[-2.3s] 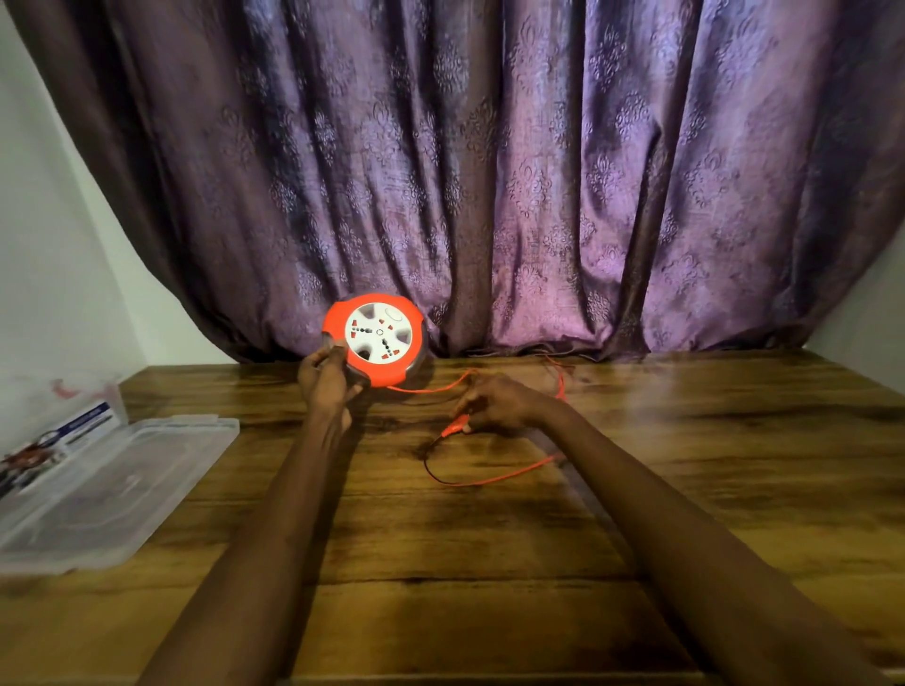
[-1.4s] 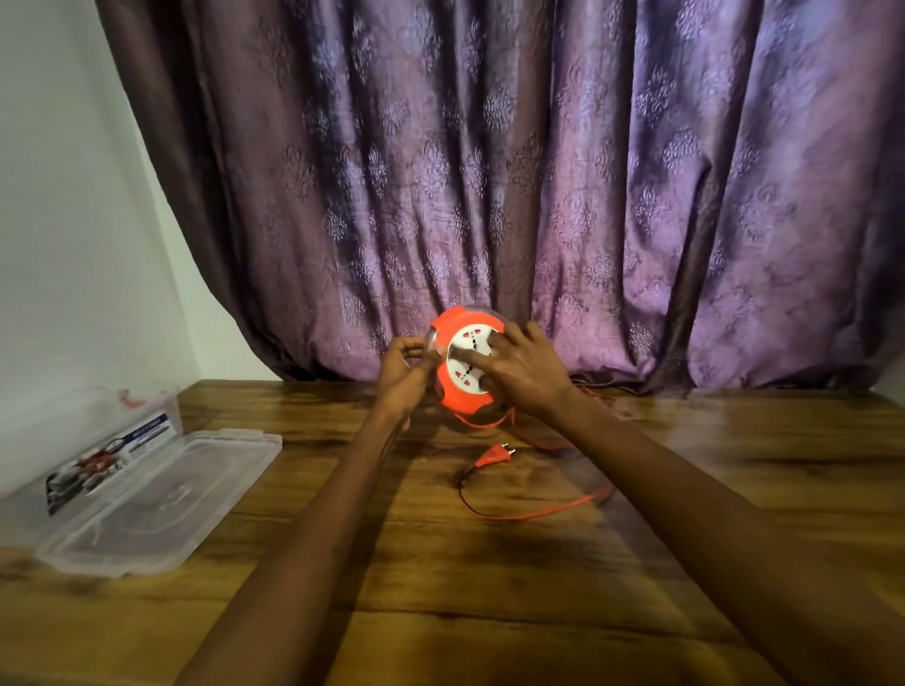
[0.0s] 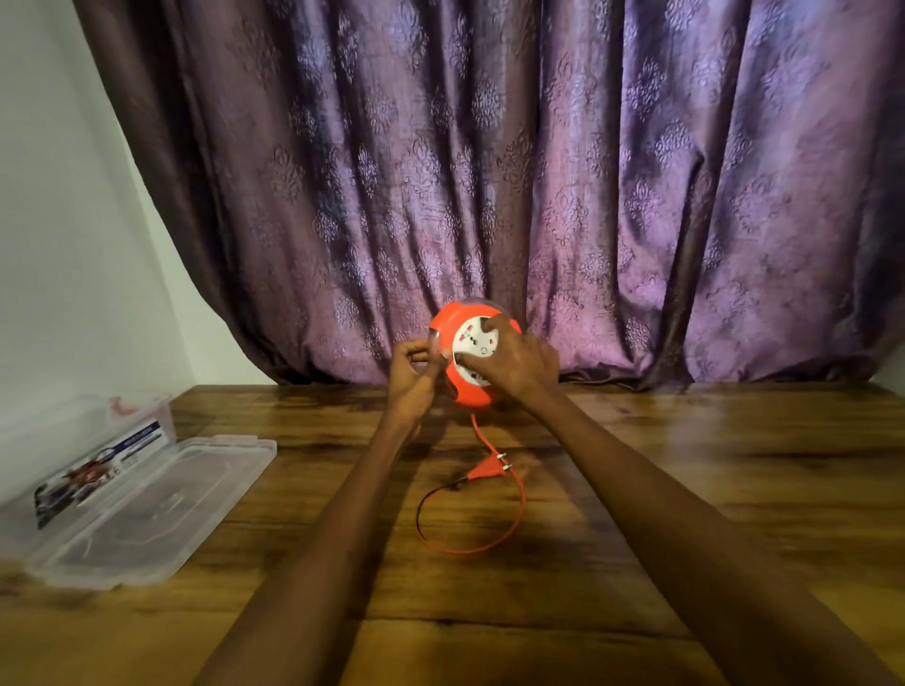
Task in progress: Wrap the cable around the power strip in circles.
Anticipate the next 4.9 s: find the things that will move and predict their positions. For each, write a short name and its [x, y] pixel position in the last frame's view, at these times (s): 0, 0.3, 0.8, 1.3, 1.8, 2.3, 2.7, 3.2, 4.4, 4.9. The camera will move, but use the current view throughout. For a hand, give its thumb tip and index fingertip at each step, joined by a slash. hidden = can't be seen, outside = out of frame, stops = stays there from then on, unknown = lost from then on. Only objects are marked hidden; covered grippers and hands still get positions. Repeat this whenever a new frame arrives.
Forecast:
round orange and white power strip reel with cable: [477, 351] [478, 356] [439, 331] [415, 328] [411, 337] [434, 354] [452, 368] [464, 355] [453, 391] [500, 331]
left hand: [449, 352]/[429, 347] [446, 361]/[429, 353] [408, 340]/[400, 341] [387, 345]/[381, 341] [381, 352]/[374, 348] [398, 353]/[390, 350] [417, 353]/[410, 351] [435, 349]/[419, 346] [423, 365]/[422, 359] [380, 363]/[382, 349]
right hand: [463, 357]/[488, 326] [483, 340]/[488, 368] [475, 392]/[485, 389] [501, 387]/[485, 379] [461, 443]/[468, 449] [475, 372]/[445, 359] [471, 376]/[439, 375] [440, 350]/[474, 350] [474, 393]/[453, 404] [501, 355]/[491, 315]

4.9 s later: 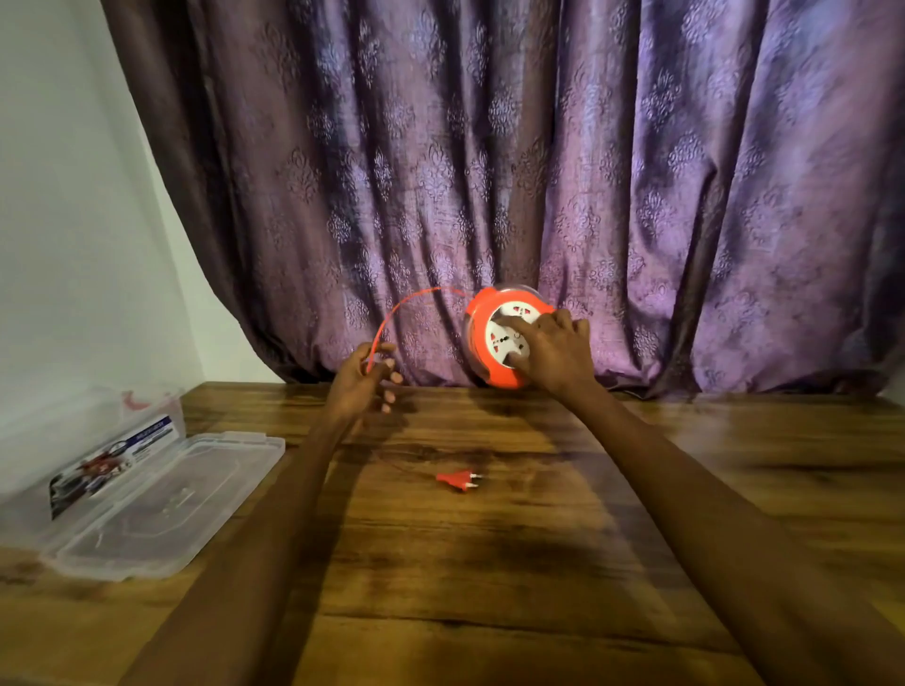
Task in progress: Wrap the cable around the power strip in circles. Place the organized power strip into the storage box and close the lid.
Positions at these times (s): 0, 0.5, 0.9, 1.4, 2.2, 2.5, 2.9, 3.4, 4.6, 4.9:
round orange and white power strip reel with cable: [511, 335] [523, 317] [510, 332] [491, 344] [479, 376] [494, 362] [488, 364] [485, 380] [481, 381] [454, 373]
left hand: [390, 364]/[392, 351] [405, 398]/[410, 415] [454, 368]/[458, 366] [469, 367]/[456, 362] [447, 381]/[452, 383] [464, 378]/[461, 374] [461, 375]/[458, 373] [454, 385]/[460, 385] [450, 389]/[454, 384] [416, 378]/[420, 377]
right hand: [511, 359]/[502, 319] [515, 338]/[519, 296] [504, 354]/[503, 312] [474, 356]/[497, 326] [498, 390]/[468, 380] [486, 379]/[503, 342] [502, 356]/[504, 371] [510, 392]/[484, 395] [493, 397]/[473, 363] [492, 357]/[496, 337]

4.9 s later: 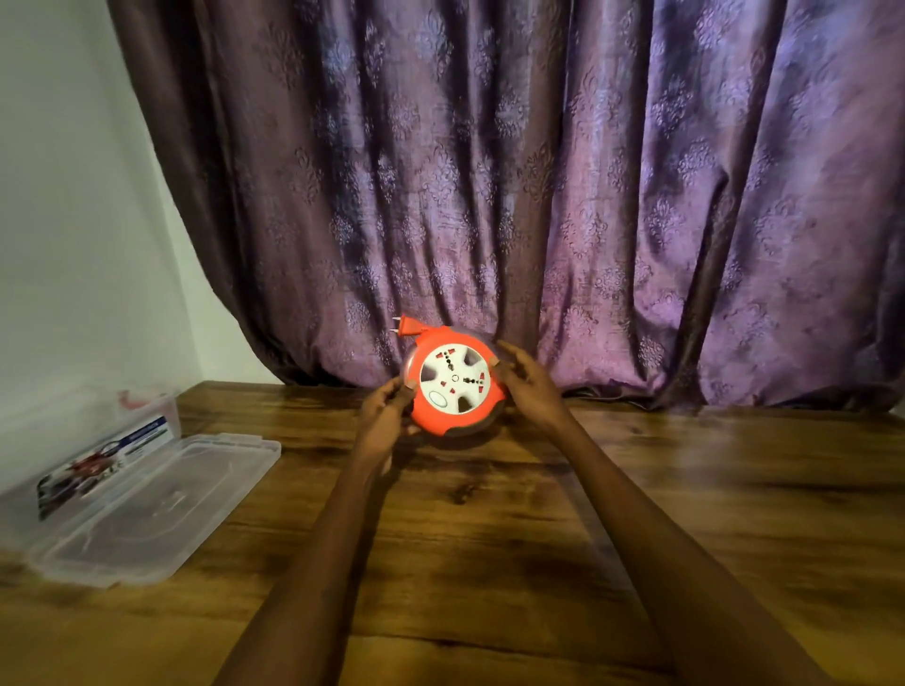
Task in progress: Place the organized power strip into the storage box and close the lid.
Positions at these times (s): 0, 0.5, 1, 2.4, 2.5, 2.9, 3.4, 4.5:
round orange and white power strip reel with cable: [454, 380] [329, 408] [289, 431] [540, 385] [532, 399] [524, 403] [526, 407] [536, 408]
clear plastic storage box with label and red latches: [80, 460] [80, 460] [55, 464] [522, 424] [523, 424] [520, 419] [523, 423] [529, 427]
left hand: [415, 385]/[419, 384] [214, 395]/[214, 393] [40, 465]/[37, 465] [478, 419]/[479, 403] [479, 421]/[464, 387] [481, 419]/[443, 379] [480, 420]/[445, 378] [289, 464]/[267, 466]
right hand: [493, 365]/[498, 345] [377, 384]/[371, 402] [344, 402]/[340, 423] [561, 359]/[561, 363] [549, 370]/[552, 376] [539, 376]/[544, 372] [537, 374]/[534, 378] [448, 430]/[438, 422]

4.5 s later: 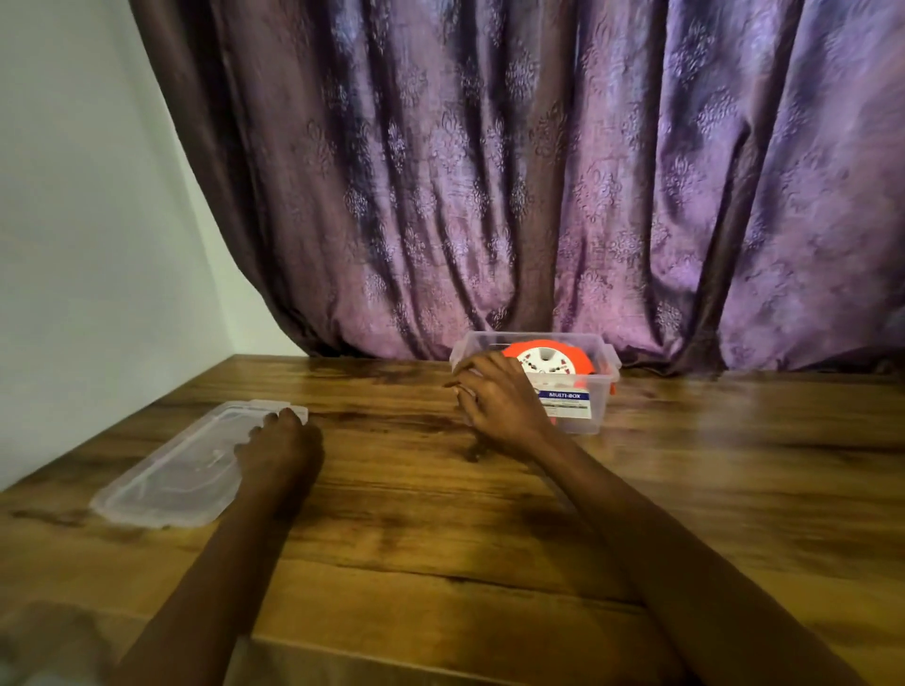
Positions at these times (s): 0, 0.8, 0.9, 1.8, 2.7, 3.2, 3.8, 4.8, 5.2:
clear plastic storage box with label and red latches: [542, 385] [542, 385] [542, 385] [542, 385] [542, 385] [535, 385] [532, 384] [531, 383] [521, 385]
clear plastic box lid: [201, 461] [429, 322] [465, 323] [549, 294] [534, 348] [535, 350] [533, 349] [529, 347] [519, 346]
left hand: [313, 425]/[294, 428] [437, 364]/[452, 338] [475, 361]/[486, 341] [450, 289]/[449, 273] [455, 353]/[453, 357] [462, 351]/[467, 360] [437, 338]/[455, 345] [468, 359]/[466, 337] [481, 380]/[476, 366]
right hand: [460, 392]/[451, 385] [532, 360]/[534, 315] [543, 356]/[541, 317] [628, 309]/[644, 300] [617, 353]/[612, 353] [611, 347]/[609, 364] [615, 348]/[612, 356] [605, 353]/[599, 340] [562, 371]/[586, 338]

